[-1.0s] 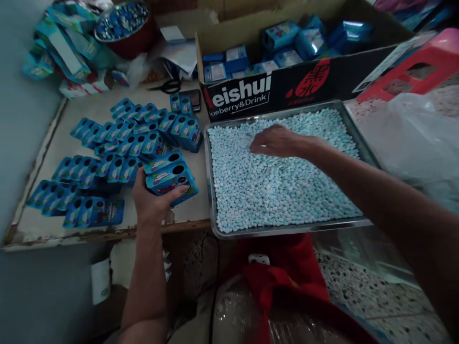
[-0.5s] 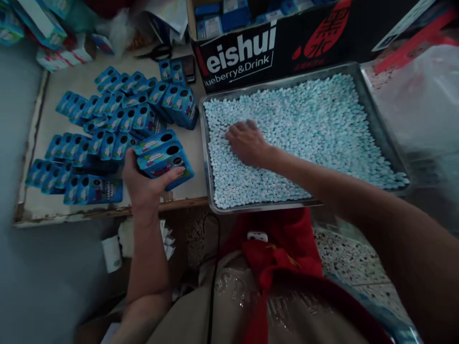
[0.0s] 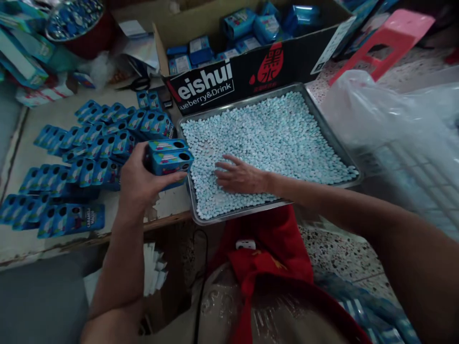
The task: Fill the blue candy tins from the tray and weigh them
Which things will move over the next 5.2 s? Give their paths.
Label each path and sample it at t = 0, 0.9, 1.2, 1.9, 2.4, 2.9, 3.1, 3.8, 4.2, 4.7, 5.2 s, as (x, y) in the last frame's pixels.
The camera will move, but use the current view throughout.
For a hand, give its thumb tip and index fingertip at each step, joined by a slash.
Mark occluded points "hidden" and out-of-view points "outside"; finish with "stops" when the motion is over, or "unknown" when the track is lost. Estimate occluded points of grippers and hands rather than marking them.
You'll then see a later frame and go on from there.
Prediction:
pair of blue candy tins: (169, 161) (216, 141) (218, 139) (221, 136) (207, 161) (219, 147) (228, 142) (203, 145) (204, 151) (223, 149) (194, 151)
left hand: (188, 173)/(159, 152) (221, 153)/(217, 129) (229, 148)/(213, 122) (235, 147)/(218, 121) (210, 173)/(208, 149) (231, 159)/(219, 131) (241, 155)/(222, 131) (216, 151)/(199, 131) (211, 162)/(199, 136) (233, 163)/(215, 139) unknown
right hand: (220, 189)/(217, 189) (242, 100)/(234, 117) (254, 66)/(241, 93) (259, 39)/(224, 83) (241, 148)/(242, 141) (257, 95)/(241, 118) (261, 61)/(243, 96) (221, 117)/(223, 122) (222, 140)/(223, 136) (244, 83)/(229, 107) (271, 116)/(271, 119)

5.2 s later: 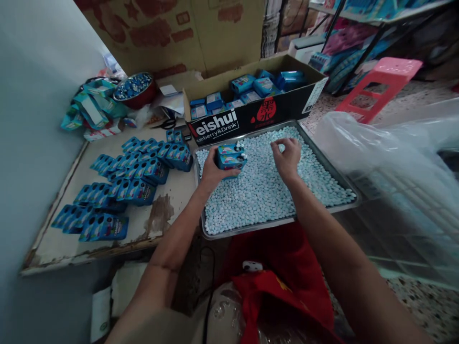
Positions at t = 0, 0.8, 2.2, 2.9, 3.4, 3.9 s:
pair of blue candy tins: (207, 172) (171, 174) hidden (168, 173) stops
pair of blue candy tins: hidden hidden (204, 83) (220, 157) (224, 163) (215, 181)

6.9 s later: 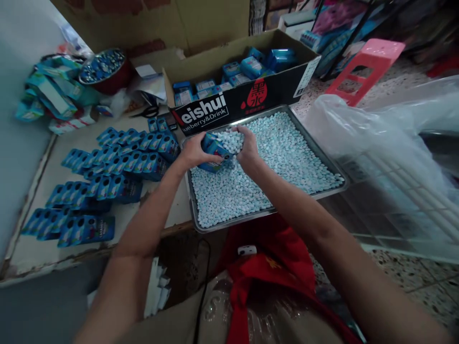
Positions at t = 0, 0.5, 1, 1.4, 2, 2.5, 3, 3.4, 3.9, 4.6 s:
pair of blue candy tins: (215, 153) (221, 156) (215, 173) (211, 187) (234, 167) (226, 158) (221, 153) (204, 157) (221, 153) (218, 156)
right hand: (228, 127)/(218, 137) (221, 95)/(223, 121) (245, 94)/(226, 119) (223, 147)/(219, 141) (234, 130)/(232, 143) (221, 91)/(220, 115) (234, 96)/(223, 121) (240, 174)/(247, 158) (234, 124)/(224, 133) (226, 119)/(223, 122)

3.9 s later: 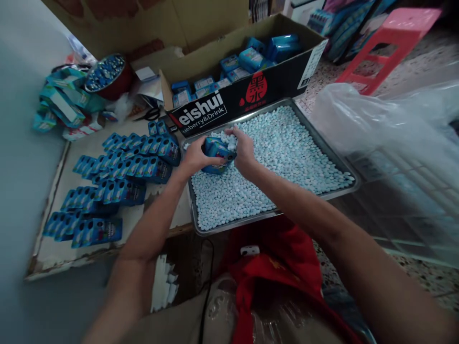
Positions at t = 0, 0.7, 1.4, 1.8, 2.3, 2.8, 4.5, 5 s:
pair of blue candy tins: (217, 155) (218, 155) (219, 160) (208, 162) (141, 204) hidden (145, 192) (145, 192)
left hand: (226, 161)/(214, 145) (231, 162)/(213, 149) (220, 170)/(210, 149) (219, 169)/(197, 156) (155, 200)/(129, 204) (153, 115)/(145, 113) unknown
right hand: (231, 122)/(222, 132) (219, 119)/(217, 122) (240, 155)/(242, 153) (253, 149)/(255, 151) (244, 153)/(245, 154) (257, 63)/(260, 65) (247, 205)/(247, 186) (245, 191)/(243, 175)

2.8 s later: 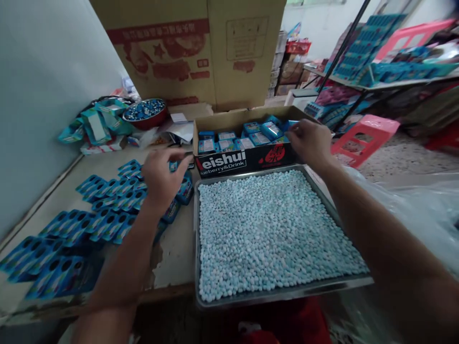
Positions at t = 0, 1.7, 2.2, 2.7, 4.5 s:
pair of blue candy tins: hidden (261, 253) (256, 246) (248, 226) (172, 244)
right hand: (285, 137)/(287, 139) (276, 281)/(275, 253) (272, 259)/(269, 238) (257, 231)/(264, 198) (223, 275)/(219, 269)

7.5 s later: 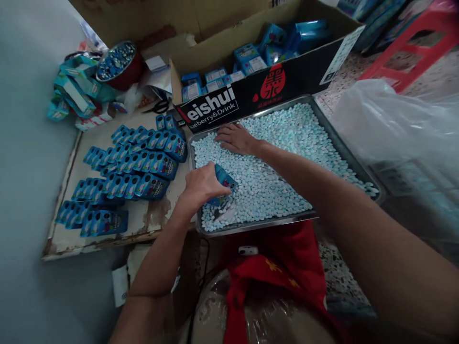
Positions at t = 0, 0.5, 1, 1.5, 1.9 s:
pair of blue candy tins: (221, 184) (233, 169) (227, 150) (225, 157) (210, 144)
left hand: (228, 191)/(216, 174) (244, 177)/(227, 159) (242, 165)/(219, 143) (239, 167)/(219, 149) (217, 159)/(204, 131)
right hand: (216, 149)/(216, 144) (241, 130)/(240, 145) (239, 79)/(231, 114) (243, 96)/(228, 114) (245, 201)/(243, 170)

